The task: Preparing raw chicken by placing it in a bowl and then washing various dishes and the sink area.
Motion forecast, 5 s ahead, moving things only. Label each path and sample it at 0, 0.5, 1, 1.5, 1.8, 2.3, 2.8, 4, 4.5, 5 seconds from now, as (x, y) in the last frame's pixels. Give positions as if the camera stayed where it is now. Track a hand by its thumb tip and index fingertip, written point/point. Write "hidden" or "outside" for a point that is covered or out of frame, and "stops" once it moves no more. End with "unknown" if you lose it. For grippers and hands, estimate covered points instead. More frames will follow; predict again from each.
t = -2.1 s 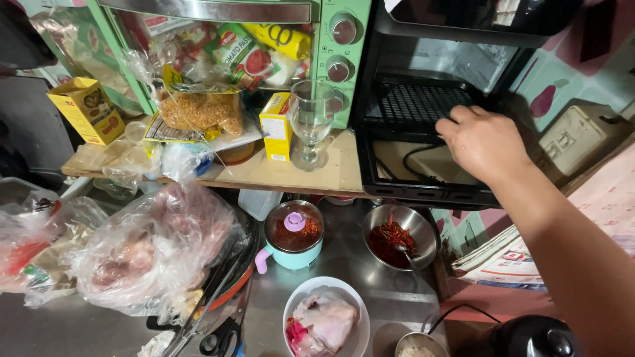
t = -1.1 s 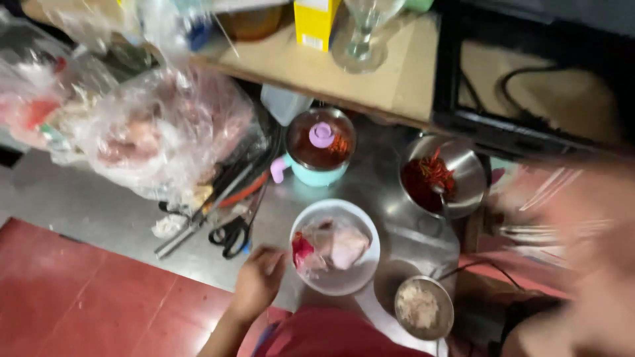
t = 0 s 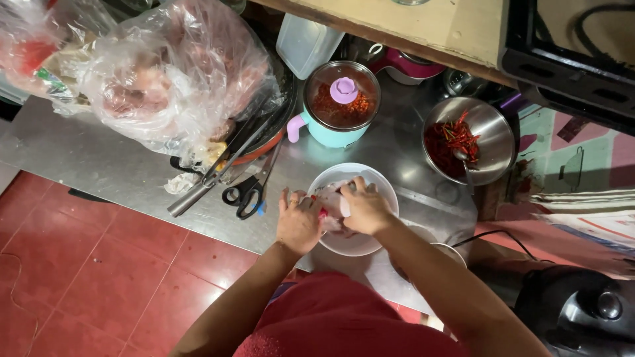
raw chicken piece: (335, 206) (346, 209) (359, 211) (364, 214) (364, 218) (362, 222) (361, 218) (360, 211) (358, 212) (346, 228)
left hand: (326, 214)/(319, 211) (320, 218)/(316, 213) (314, 218)/(313, 212) (318, 225)/(313, 214) (342, 209)/(342, 189) (336, 196)/(340, 195) (318, 186)/(323, 185) (325, 219)/(322, 217) (318, 206)/(318, 198) (320, 207)/(327, 203)
right hand: (348, 220)/(345, 194) (349, 215)/(354, 193) (373, 217)/(371, 200) (385, 224)/(369, 196) (387, 228)/(369, 199) (383, 236)/(369, 206) (381, 233)/(375, 204) (377, 226)/(376, 196) (370, 224)/(372, 201) (340, 224)/(352, 200)

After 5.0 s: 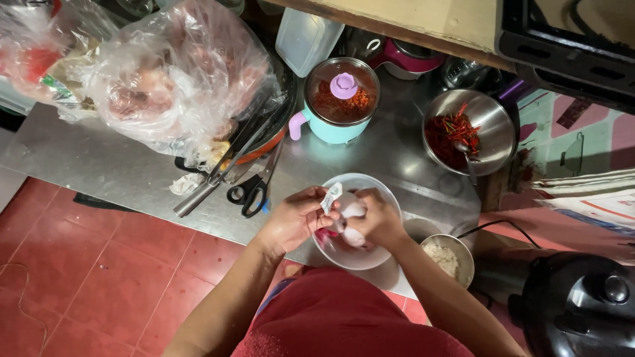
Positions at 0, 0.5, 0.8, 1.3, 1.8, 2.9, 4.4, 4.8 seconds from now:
raw chicken piece: (352, 220) (362, 234) stops
clear plastic wrapper with white label and red tape: (330, 200) (346, 198) (351, 204) (354, 202) (358, 203) (360, 207) (352, 201) (349, 207)
left hand: (327, 199)/(333, 196) (338, 202)/(346, 196) (347, 208)/(351, 200) (343, 203)/(347, 200) (342, 195)/(348, 206) (349, 199)/(352, 199) (339, 191)/(338, 170) (351, 189)/(358, 166)
right hand: (346, 218)/(357, 194) (349, 213)/(354, 198) (358, 204)/(361, 203) (365, 198)/(368, 207) (370, 194)/(372, 209) (365, 196)/(361, 190) (365, 214)/(372, 188) (370, 208)/(364, 201)

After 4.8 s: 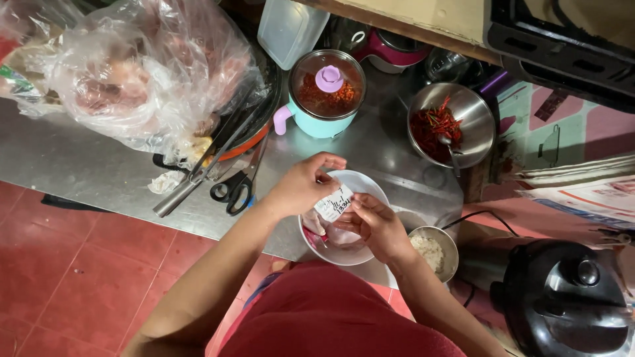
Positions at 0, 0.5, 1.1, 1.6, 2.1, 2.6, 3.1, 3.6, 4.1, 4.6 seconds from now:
raw chicken piece: (342, 233) (342, 233) (333, 215) (337, 213) (357, 203) (378, 201) (373, 206) (366, 207) (360, 219) (347, 217)
clear plastic wrapper with white label and red tape: (334, 203) (336, 202) (315, 200) (314, 203) (320, 215) (338, 212) (337, 216) (324, 211) (326, 228) (316, 234)
left hand: (336, 185)/(343, 162) (338, 201)/(345, 186) (314, 187)/(325, 179) (321, 186)/(327, 178) (312, 206)/(321, 202) (336, 222)/(336, 202) (361, 231)/(349, 197) (325, 219)/(323, 203) (329, 210)/(336, 199) (328, 203)/(328, 192)
right hand: (355, 203)/(350, 197) (359, 196)/(354, 196) (323, 244)/(339, 195) (325, 222)/(336, 197) (365, 213)/(364, 195) (387, 209)/(384, 194) (370, 218)/(374, 196) (367, 226)/(374, 203) (359, 232)/(366, 212) (352, 225)/(355, 201)

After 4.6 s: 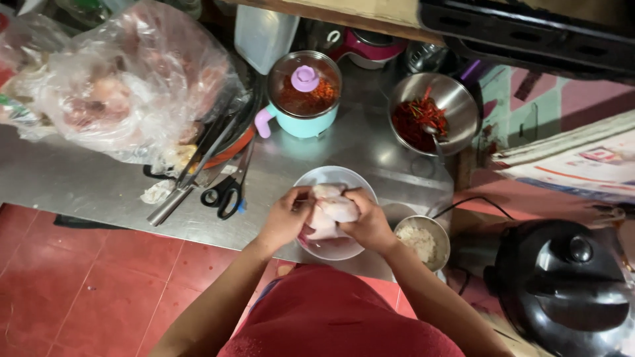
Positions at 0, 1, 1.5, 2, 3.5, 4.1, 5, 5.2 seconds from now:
white plastic bowl: (334, 212) (332, 216) (326, 229) (177, 271) outside outside outside outside
raw chicken piece: (329, 211) (330, 221) (313, 232) (165, 278) outside (40, 141) outside outside
clear plastic wrapper with white label and red tape: (304, 232) (311, 253) (314, 262) (198, 300) (15, 205) (25, 162) outside outside
left hand: (313, 200)/(314, 190) (316, 194)/(331, 200) (292, 238)/(286, 238) (146, 278)/(150, 289) (22, 165)/(17, 169) outside outside outside
right hand: (340, 221)/(342, 197) (327, 240)/(332, 203) (316, 250)/(309, 219) (202, 272)/(182, 252) outside/(14, 155) (47, 147)/(57, 129) outside/(18, 43) outside/(27, 49)

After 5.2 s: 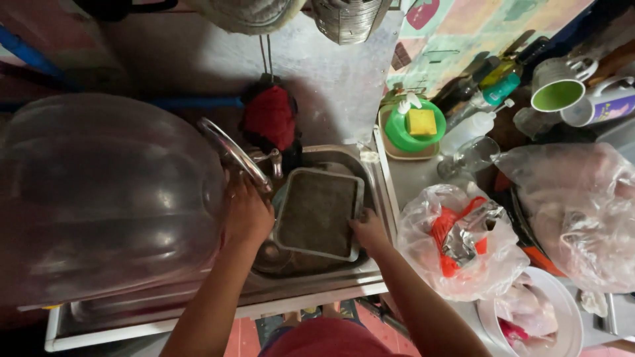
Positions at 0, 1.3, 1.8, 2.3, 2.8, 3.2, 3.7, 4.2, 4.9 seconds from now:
rectangular metal baking tray: (319, 213) (310, 215) (287, 210) (306, 219) (327, 200) (321, 218) (290, 211) (293, 209) (312, 201)
left hand: (269, 201)/(244, 174) (260, 213)/(266, 203) (252, 209)/(253, 233) (271, 230)/(267, 213) (269, 193)/(278, 206) (284, 171)/(294, 190) (248, 204)/(253, 208) (252, 201)/(250, 202) (271, 214)/(260, 192)
right hand: (348, 219)/(362, 208) (270, 225)/(255, 210) (324, 250)/(318, 242) (275, 213)/(282, 179) (357, 189)/(360, 185) (356, 236)/(351, 228) (273, 277)/(262, 228) (257, 221)/(265, 191) (353, 210)/(355, 206)

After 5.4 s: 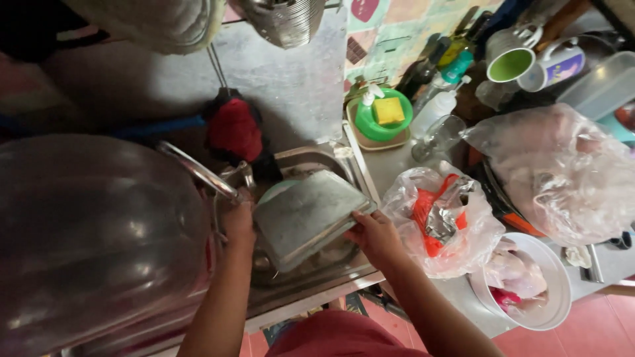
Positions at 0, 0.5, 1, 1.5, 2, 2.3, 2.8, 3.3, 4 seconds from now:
rectangular metal baking tray: (311, 218) (328, 231) (332, 246) (353, 246) (358, 241) (363, 240) (351, 235) (351, 235) (363, 235)
red and black cloth: (235, 130) (235, 130) (235, 130) (239, 127) (250, 96) (244, 94) (239, 111) (242, 112) (232, 115)
left hand: (247, 203)/(246, 201) (241, 201)/(238, 193) (271, 167)/(259, 162) (283, 176)/(278, 153) (239, 86)/(245, 88) (226, 94)/(228, 92) (207, 100)/(216, 99) (208, 100)/(215, 103) (296, 194)/(283, 184)
right hand: (354, 211)/(354, 213) (370, 223)/(372, 230) (378, 237)/(373, 239) (402, 239)/(394, 240) (395, 255)/(398, 236) (404, 236)/(401, 231) (389, 241)/(392, 228) (393, 226)/(395, 227) (397, 233)/(391, 224)

